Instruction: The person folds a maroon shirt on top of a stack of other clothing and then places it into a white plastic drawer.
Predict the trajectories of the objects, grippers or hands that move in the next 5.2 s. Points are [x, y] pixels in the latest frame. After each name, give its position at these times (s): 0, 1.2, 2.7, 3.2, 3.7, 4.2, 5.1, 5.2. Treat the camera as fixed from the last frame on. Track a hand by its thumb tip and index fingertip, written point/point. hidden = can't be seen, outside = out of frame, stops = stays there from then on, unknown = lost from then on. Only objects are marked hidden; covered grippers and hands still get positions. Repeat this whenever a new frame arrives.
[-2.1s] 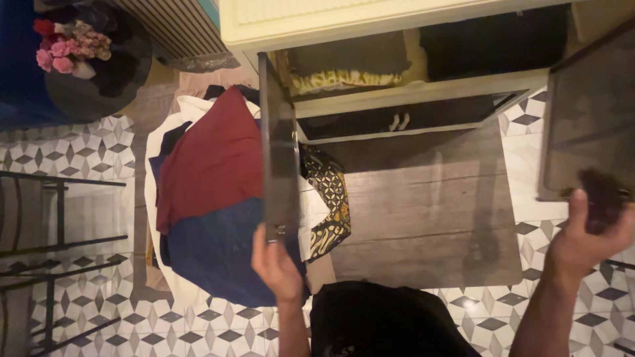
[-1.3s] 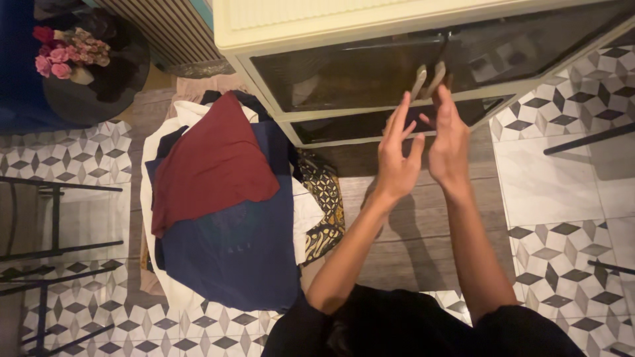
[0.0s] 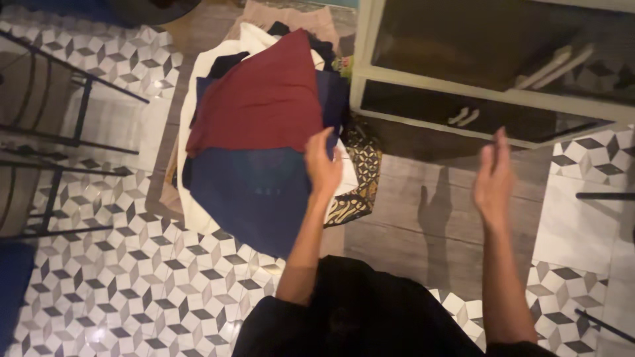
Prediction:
maroon shirt: [260, 104] [270, 158] [292, 141] [273, 164] [287, 163] [287, 171] [341, 167] [357, 179]
left hand: [336, 149]/[330, 128] [315, 220]/[317, 208] [272, 124]/[274, 99] [237, 136]/[244, 122] [254, 156]/[256, 149] [238, 163]/[245, 159] [264, 203]/[271, 181] [279, 210]/[291, 200]
right hand: [488, 147]/[501, 130] [325, 166]/[316, 166] [323, 146]/[334, 141] [279, 212]/[294, 170] [302, 166]/[304, 162] [314, 205]/[332, 187] [439, 186]/[465, 169] [448, 193]/[472, 170]

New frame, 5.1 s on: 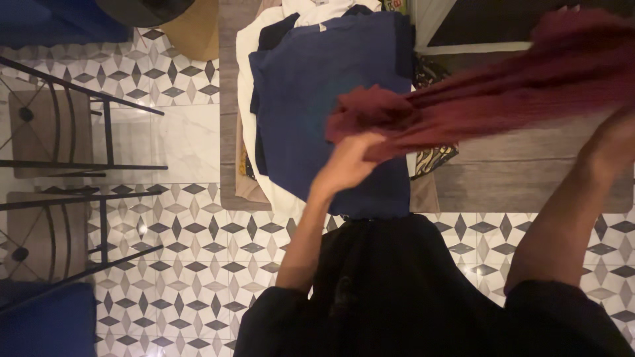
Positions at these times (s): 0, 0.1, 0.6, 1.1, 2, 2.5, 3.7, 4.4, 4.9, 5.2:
maroon shirt: [486, 94] [497, 105] [477, 118] [519, 119] [371, 108] [383, 115] [391, 115] [397, 123] [395, 129] [395, 134]
left hand: [381, 162]/[382, 138] [386, 169]/[395, 155] [384, 145]/[393, 141] [404, 150]/[426, 148] [320, 176]/[316, 169] [323, 178]/[320, 181] [331, 187]/[317, 176] [321, 184]/[317, 178] [331, 209]/[326, 202] [323, 198]/[293, 192]
right hand: [608, 84]/outside [617, 90]/[634, 60] [607, 120]/[566, 89] [543, 96]/[557, 59] [366, 139]/[372, 97] [424, 178]/[430, 157] [483, 157]/[478, 157] [519, 160]/[516, 157] [505, 179]/[520, 184] [469, 172]/[497, 161]

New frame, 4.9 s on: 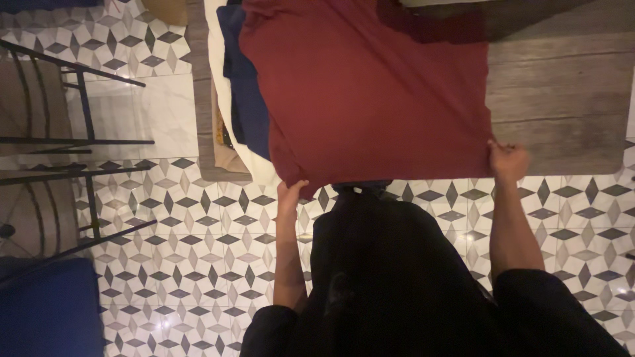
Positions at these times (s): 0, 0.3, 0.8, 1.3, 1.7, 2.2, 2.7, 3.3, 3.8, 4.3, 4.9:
maroon shirt: [372, 91] [369, 98] [364, 92] [362, 99] [364, 104] [369, 104] [367, 99] [360, 96] stops
left hand: [306, 181]/[302, 173] [295, 170]/[263, 166] [320, 148]/[306, 125] [290, 127]/[274, 107] [270, 59]/[247, 35] [275, 33]/[269, 22] [258, 20]/[241, 9] [265, 14]/[260, 2] outside [275, 7]/[273, 6] [305, 34]/[294, 3]
right hand: [489, 142]/[505, 147] [449, 137]/[479, 123] [370, 147]/[386, 118] [432, 137]/[456, 117] [461, 59]/[477, 44] [465, 56]/[471, 44] [444, 55]/[463, 59] [303, 15]/outside outside outside [345, 60]/[355, 17]

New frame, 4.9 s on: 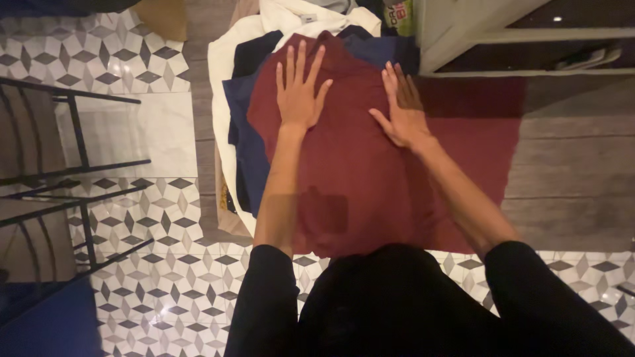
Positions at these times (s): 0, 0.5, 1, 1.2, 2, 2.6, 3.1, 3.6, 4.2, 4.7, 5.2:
maroon shirt: [382, 154] [390, 154] [394, 146] [407, 146] [422, 166] [420, 178] [411, 180] [406, 163] [401, 161] [392, 155] [386, 159]
left hand: [330, 81]/[322, 48] [335, 160]/[322, 134] [327, 206]/[317, 185] [324, 218]/[313, 199] [296, 221]/[293, 227] [312, 221]/[311, 211] [309, 230]/[296, 224] [303, 161]/[296, 155] [285, 163]/[267, 158] [271, 129]/[254, 114] [276, 75]/[265, 72]
right hand: [372, 110]/[388, 69] [450, 121]/[479, 91] [369, 204]/[387, 172] [379, 196]/[395, 168] [384, 202]/[401, 175] [347, 246]/[355, 218] [353, 245]/[346, 224] [348, 249]/[343, 228] [348, 247]/[342, 228] [344, 239]/[352, 211] [349, 218]/[356, 200]

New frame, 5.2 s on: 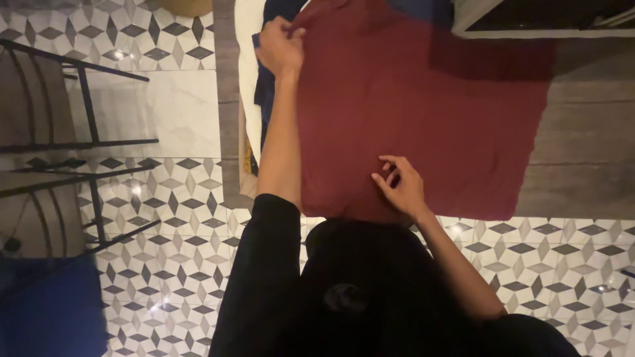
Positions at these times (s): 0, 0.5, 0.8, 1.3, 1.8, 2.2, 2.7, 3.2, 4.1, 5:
maroon shirt: [412, 119] [408, 119] [404, 118] [405, 105] [414, 108] [419, 116] [424, 136] [423, 140] [424, 135] [425, 129]
left hand: [301, 31]/[290, 28] outside outside [353, 51]/[346, 12] [335, 170]/[319, 150] [321, 183]/[300, 166] [315, 185]/[316, 181] [312, 181]/[318, 175] [313, 170]/[318, 166] [332, 192]/[335, 181]
right hand: [375, 177]/[382, 158] [374, 169]/[378, 160] [402, 127]/[407, 116] [457, 68]/[464, 45] [438, 153]/[458, 130] [468, 151]/[493, 136] [361, 215]/[355, 196] [368, 204]/[357, 191] [365, 201]/[366, 192] [369, 202]/[368, 196]

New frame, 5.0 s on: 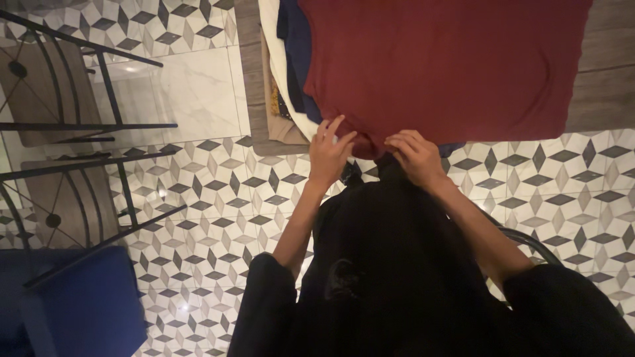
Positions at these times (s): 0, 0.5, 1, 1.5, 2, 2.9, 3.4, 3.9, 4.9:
left hand: [351, 146]/[353, 134] [346, 120]/[349, 113] [361, 121]/[361, 116] [363, 111]/[348, 101] [347, 100]/[348, 92] [341, 122]/[328, 112] [332, 127]/[327, 121] [334, 133]/[335, 124] [372, 111]/[355, 83]
right hand: [390, 150]/[388, 142] [400, 146]/[397, 136] [412, 136]/[410, 124] [408, 117]/[410, 114] [402, 120]/[409, 118] [397, 134]/[412, 124] [403, 125]/[411, 121] [404, 121]/[412, 120] [403, 116]/[418, 103]

